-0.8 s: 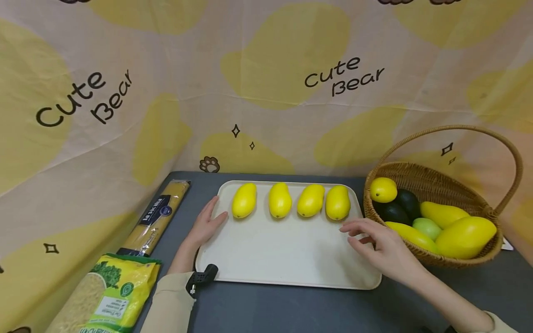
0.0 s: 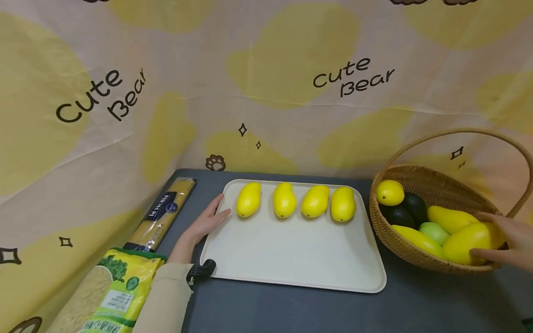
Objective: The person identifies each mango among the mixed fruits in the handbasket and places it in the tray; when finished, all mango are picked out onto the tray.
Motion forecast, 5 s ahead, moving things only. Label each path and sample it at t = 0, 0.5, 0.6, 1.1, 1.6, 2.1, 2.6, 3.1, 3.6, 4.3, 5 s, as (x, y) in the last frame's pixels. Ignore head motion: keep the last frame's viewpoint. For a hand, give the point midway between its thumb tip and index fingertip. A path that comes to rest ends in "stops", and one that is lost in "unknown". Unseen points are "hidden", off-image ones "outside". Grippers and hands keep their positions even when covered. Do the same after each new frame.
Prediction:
yellow mango: (473, 243) (472, 243) (472, 242) (468, 239) (474, 226) (432, 216) (353, 228) (303, 245) (274, 248) (248, 247) (243, 248)

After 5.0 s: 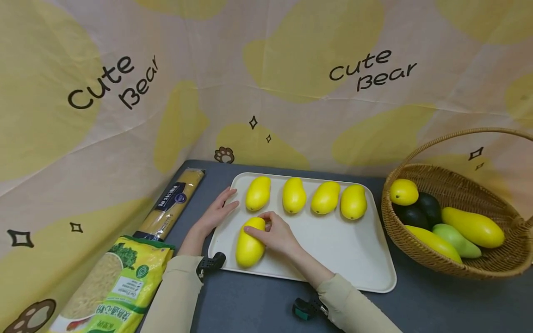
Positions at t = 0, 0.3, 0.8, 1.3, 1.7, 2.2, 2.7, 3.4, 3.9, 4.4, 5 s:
right hand: (250, 224) (249, 224) (249, 224) (250, 224) (257, 220) (304, 220) (383, 196) (415, 184) (407, 189) stops

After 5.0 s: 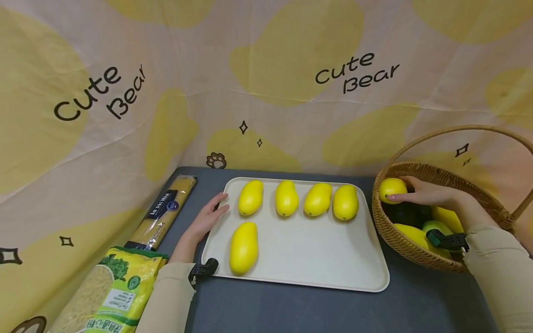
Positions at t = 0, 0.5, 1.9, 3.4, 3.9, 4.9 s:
yellow mango: (393, 191) (401, 185) (336, 239) (285, 255) stops
right hand: (394, 189) (402, 181) (336, 236) (282, 253) (284, 253) (291, 243)

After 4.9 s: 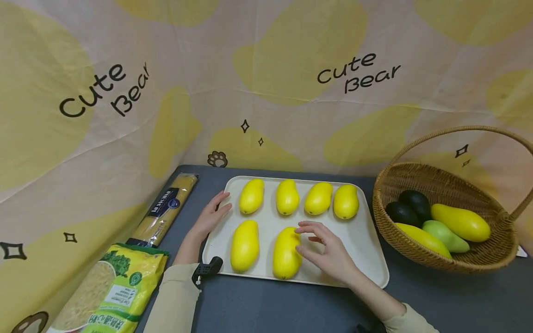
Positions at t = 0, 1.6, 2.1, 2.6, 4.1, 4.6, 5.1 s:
yellow mango: (461, 222) hidden hidden (458, 209) (350, 246) (335, 255) (329, 255)

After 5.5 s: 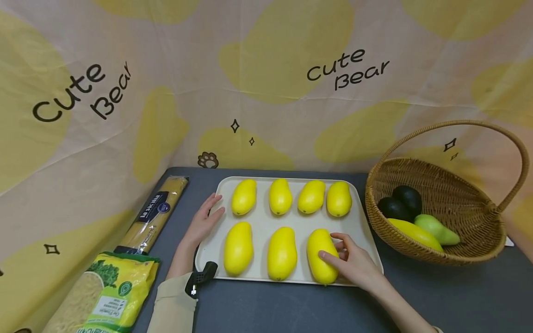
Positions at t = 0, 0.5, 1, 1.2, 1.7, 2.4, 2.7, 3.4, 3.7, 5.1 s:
yellow mango: (416, 234) (416, 234) (416, 234) (416, 234) (416, 234) (416, 234) (416, 234) (415, 234) (415, 234) (404, 206)
right hand: (322, 245) (321, 245) (321, 246) (321, 246) (322, 247) (370, 224) (398, 210) (401, 232) (401, 234) (405, 201)

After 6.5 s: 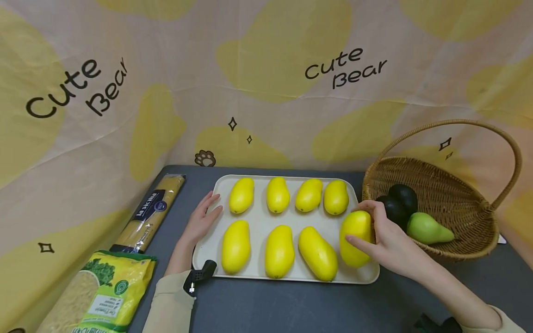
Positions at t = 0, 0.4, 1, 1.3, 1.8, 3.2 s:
yellow mango: (356, 239) (351, 247) (350, 251) (351, 253) (352, 254) hidden
right hand: (349, 221) (340, 225) (339, 230) stops

